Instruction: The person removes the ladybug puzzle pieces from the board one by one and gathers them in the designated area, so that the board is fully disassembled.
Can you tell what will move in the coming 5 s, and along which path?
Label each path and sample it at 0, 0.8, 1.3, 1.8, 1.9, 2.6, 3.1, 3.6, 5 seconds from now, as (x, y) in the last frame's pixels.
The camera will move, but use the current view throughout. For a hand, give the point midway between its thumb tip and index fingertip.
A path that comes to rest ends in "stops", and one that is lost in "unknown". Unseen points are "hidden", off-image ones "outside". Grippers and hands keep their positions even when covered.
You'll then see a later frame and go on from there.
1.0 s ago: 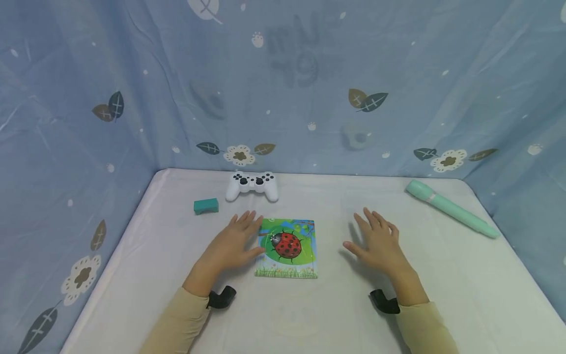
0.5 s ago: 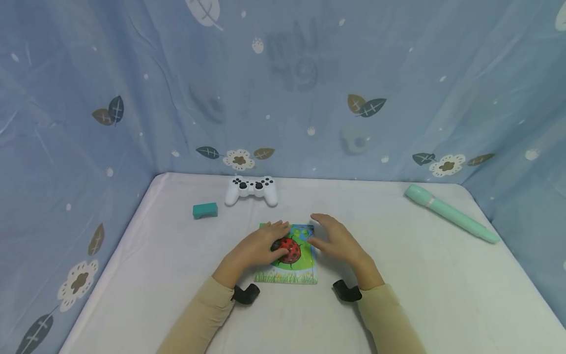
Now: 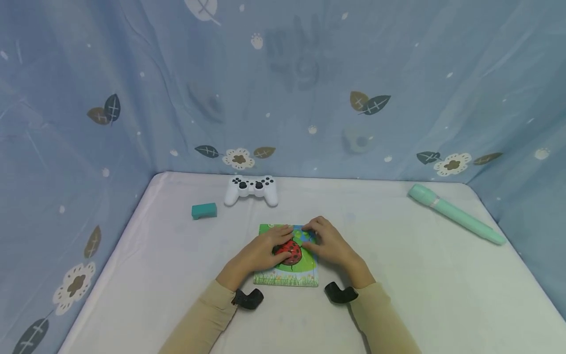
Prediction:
blue and green corner puzzle piece: (304, 235) (302, 234) (303, 234) (303, 235) (303, 235) (370, 224) (393, 233) stops
right hand: (303, 239) (302, 239) (305, 238) (307, 237) (308, 236) (374, 222) (400, 232) (402, 232) (309, 229)

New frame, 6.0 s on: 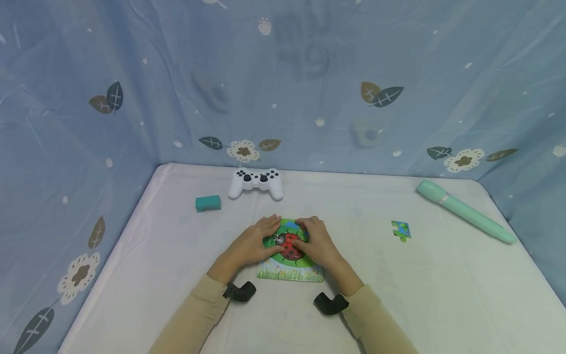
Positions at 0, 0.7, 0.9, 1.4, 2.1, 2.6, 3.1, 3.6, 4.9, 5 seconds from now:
blue, green and red edge puzzle piece: (293, 229) (293, 229) (294, 229) (301, 226) (359, 220) (372, 223) stops
right hand: (295, 232) (296, 231) (296, 230) (305, 226) (365, 221) (379, 223) (380, 224) (379, 221) (285, 233) (282, 236)

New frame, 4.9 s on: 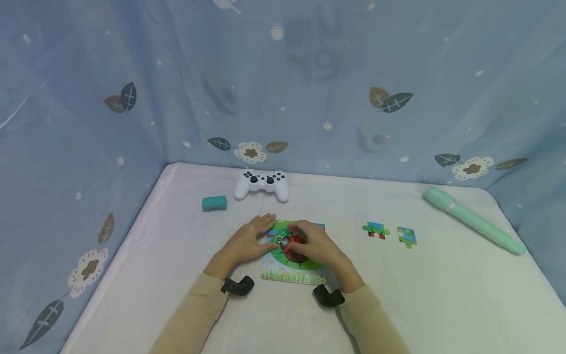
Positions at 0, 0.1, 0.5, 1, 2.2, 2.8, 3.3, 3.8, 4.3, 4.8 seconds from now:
green corner puzzle piece with ladybug eyes: (279, 230) (279, 230) (279, 230) (279, 230) (291, 225) (341, 221) (346, 223) stops
right hand: (290, 236) (287, 238) (284, 238) (285, 235) (298, 225) (349, 222) (354, 225) (351, 223) (333, 234) (319, 251)

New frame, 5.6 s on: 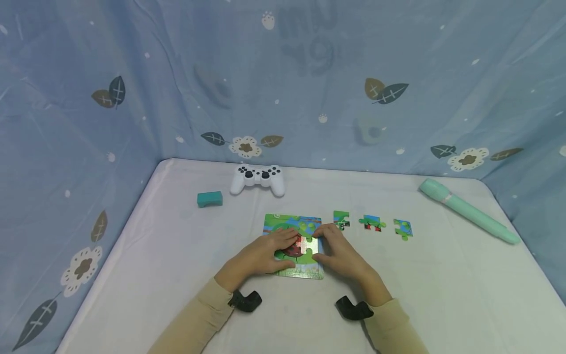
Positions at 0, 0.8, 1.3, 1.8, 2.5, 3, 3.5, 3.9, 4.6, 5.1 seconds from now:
red and light green edge puzzle piece: (307, 246) (309, 241) (329, 233) (360, 239) (403, 250) stops
right hand: (315, 248) (318, 243) (338, 235) (370, 240) (412, 252) (416, 254) (419, 251) (409, 247) (320, 245) (291, 242)

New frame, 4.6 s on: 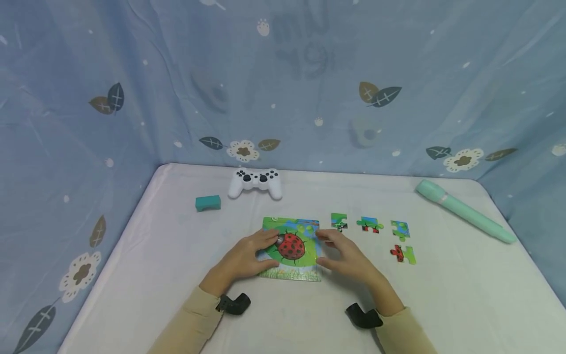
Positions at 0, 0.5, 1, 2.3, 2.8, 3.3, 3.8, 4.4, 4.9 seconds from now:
red black-spotted puzzle piece: (290, 248) (290, 248) (290, 246) (297, 238) (323, 234) (362, 246) (374, 250) stops
right hand: (318, 247) (289, 244) (289, 248) (302, 236) (328, 233) (367, 243) (379, 248) (379, 248) (373, 244)

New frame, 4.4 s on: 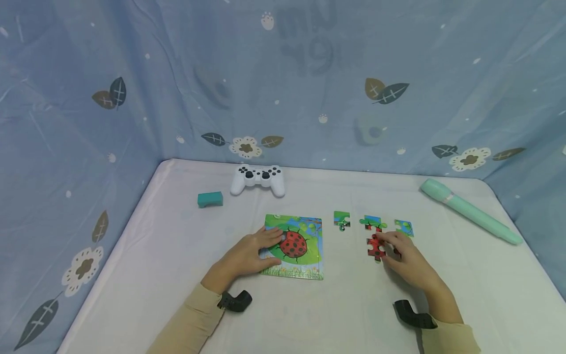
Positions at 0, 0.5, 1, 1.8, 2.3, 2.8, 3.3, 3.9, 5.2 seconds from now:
green edge puzzle piece with ladybug head: hidden hidden (272, 244) (272, 244) (272, 244) (273, 243) (275, 241) (287, 234) (343, 245)
left hand: (284, 251) (283, 252) (276, 242) (274, 240) unknown
right hand: (382, 247) (376, 243) (336, 243) (282, 245) (281, 246) (280, 245) (279, 244) (296, 235) (350, 247)

